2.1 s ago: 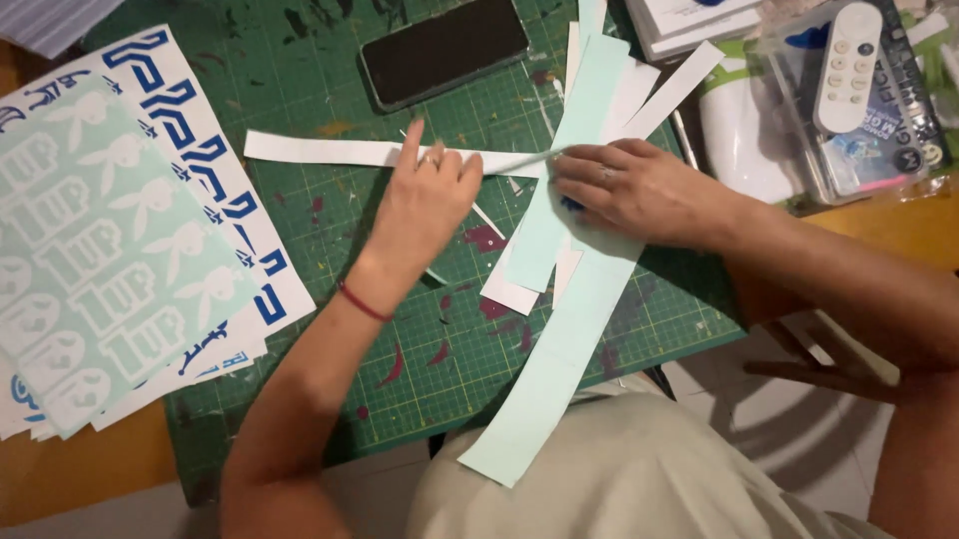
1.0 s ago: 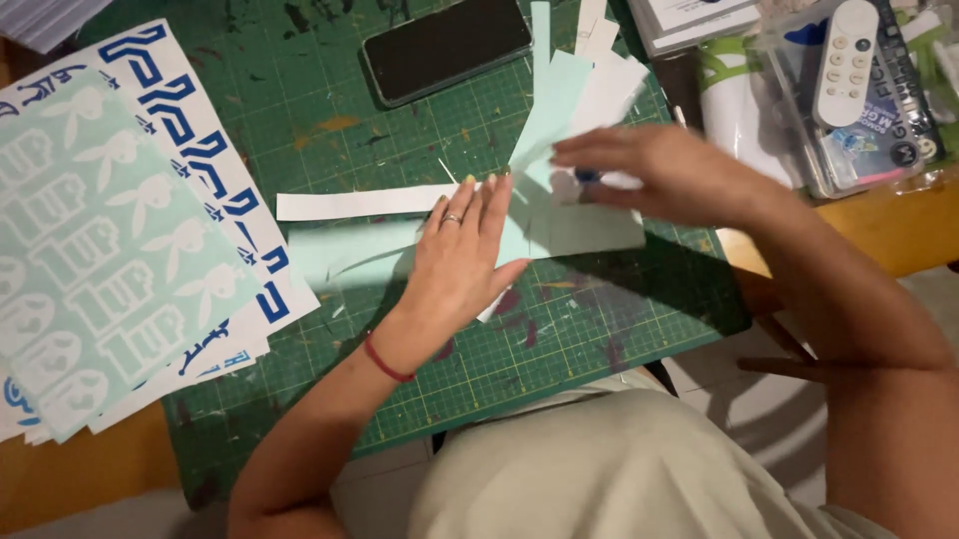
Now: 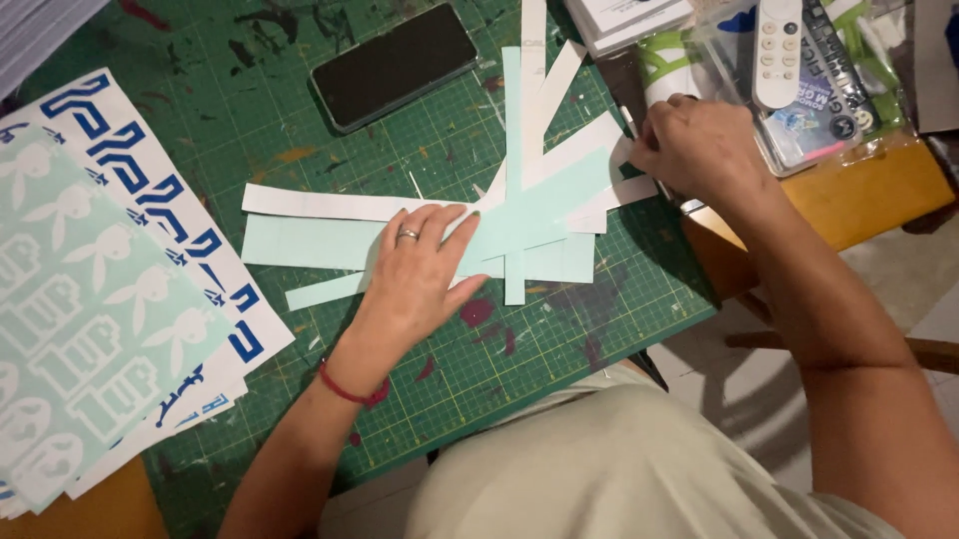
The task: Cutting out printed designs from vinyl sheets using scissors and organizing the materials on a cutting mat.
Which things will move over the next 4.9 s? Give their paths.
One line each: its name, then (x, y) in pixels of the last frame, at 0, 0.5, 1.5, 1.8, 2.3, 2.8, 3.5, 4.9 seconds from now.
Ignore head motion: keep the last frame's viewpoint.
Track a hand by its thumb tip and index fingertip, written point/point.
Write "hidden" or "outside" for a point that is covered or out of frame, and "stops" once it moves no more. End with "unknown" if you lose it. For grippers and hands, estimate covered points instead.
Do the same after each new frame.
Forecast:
bunch of mint and white vinyl strips: (487, 225) (481, 226) (469, 265) (467, 252) (456, 256) (452, 266) (432, 152) (374, 154)
slim silver craft knife: (641, 147) (666, 133) (712, 108) stops
left hand: (485, 277)/(472, 217) (495, 277)/(464, 204) (509, 322)/(479, 218) (520, 276)/(477, 194) (501, 281)/(482, 205) (517, 286)/(493, 202) (480, 164)/(400, 64) (377, 141)/(366, 89)
right hand: (630, 140)/(653, 138) (653, 85)/(665, 60) (514, 219)/(487, 154) (520, 316)/(489, 211) (529, 253)/(498, 193) (534, 256)/(524, 225) (438, 109)/(406, 74) (421, 241)/(365, 79)

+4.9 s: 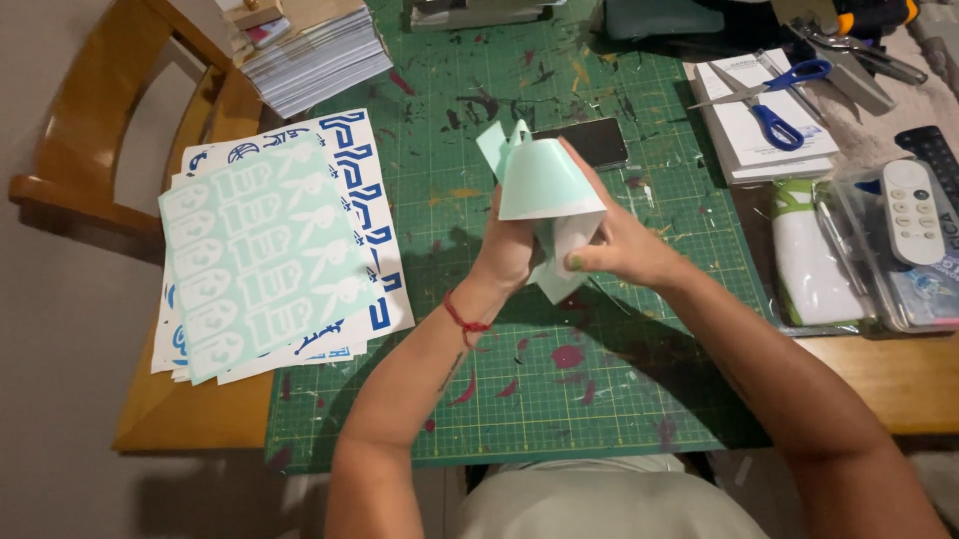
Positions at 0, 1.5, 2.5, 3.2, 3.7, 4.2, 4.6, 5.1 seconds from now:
bunch of mint and white vinyl strips: (545, 202) (596, 229) (586, 224) (575, 241) (566, 237) (562, 231) (600, 284) (609, 359)
left hand: (551, 194)/(556, 159) (608, 216)/(584, 200) (572, 201)/(589, 178) (557, 220)/(555, 228) (546, 233)/(541, 234) (554, 248)/(553, 245) (620, 320)/(609, 326) (606, 437)/(579, 434)
right hand: (558, 272)/(556, 153) (583, 246)/(564, 182) (575, 238)/(572, 229) (563, 266)/(576, 257) (567, 233)/(573, 233) (560, 213)/(565, 212) (574, 287)/(605, 272) (520, 385)/(595, 376)

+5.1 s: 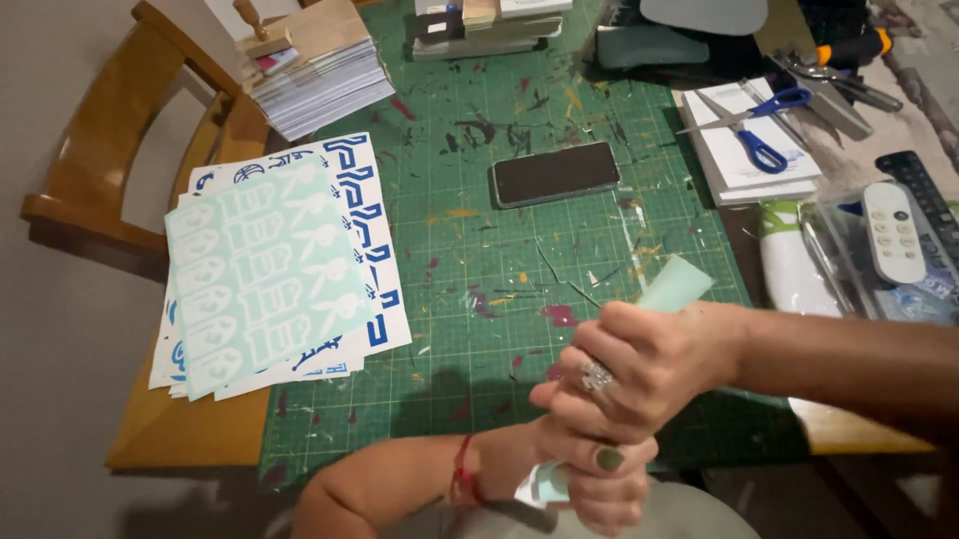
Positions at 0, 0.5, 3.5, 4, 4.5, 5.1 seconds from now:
bunch of mint and white vinyl strips: (614, 374) (601, 400) hidden hidden hidden hidden
left hand: (611, 452)/(584, 451) (565, 505)/(567, 504) (684, 360)/(722, 368) (566, 374)/(594, 370) (528, 388)/(548, 381) (455, 375)/(479, 368)
right hand: (527, 397)/(600, 390) (534, 500)/(606, 434) outside unknown

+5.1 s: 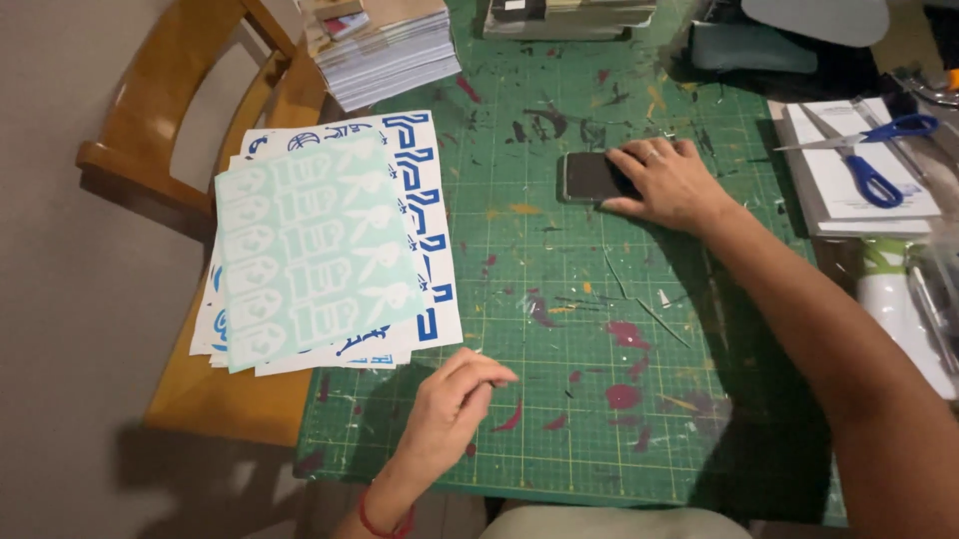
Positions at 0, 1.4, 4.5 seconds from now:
black smartphone: (617, 177) (679, 135) (679, 135)
left hand: (486, 378)/(512, 375) (549, 381)/(579, 374) (507, 374)/(522, 353)
right hand: (602, 202)/(608, 148) (634, 274)/(622, 264) outside/(955, 226)

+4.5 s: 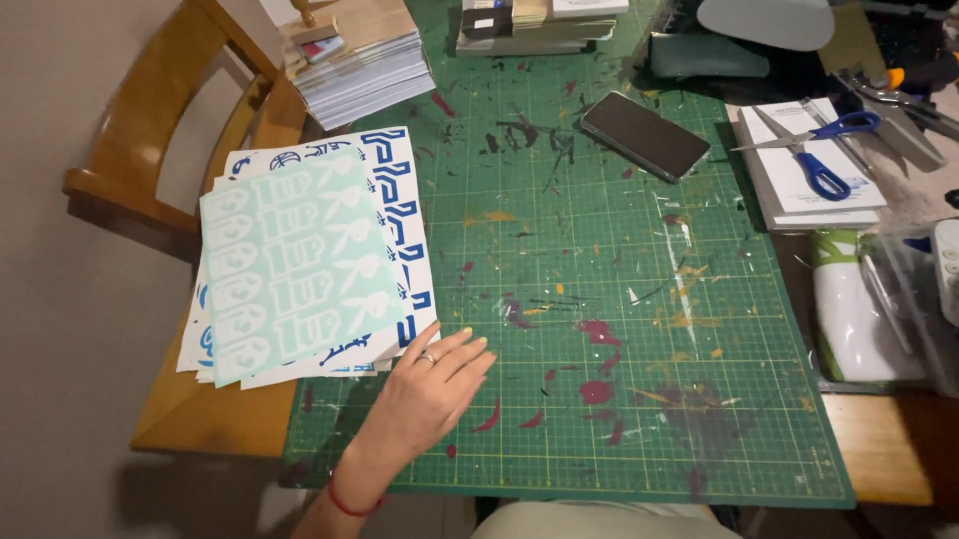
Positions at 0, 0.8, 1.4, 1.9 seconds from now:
stack of printed vinyl sheets: (306, 260) (306, 260) (316, 263) (345, 259)
left hand: (479, 379)/(492, 358) (337, 341)/(330, 332) (206, 267)/(205, 277) (228, 268)/(223, 286)
right hand: (926, 229)/(899, 218) (631, 302)/(612, 269) (439, 298)/(446, 243) (454, 266)/(457, 229)

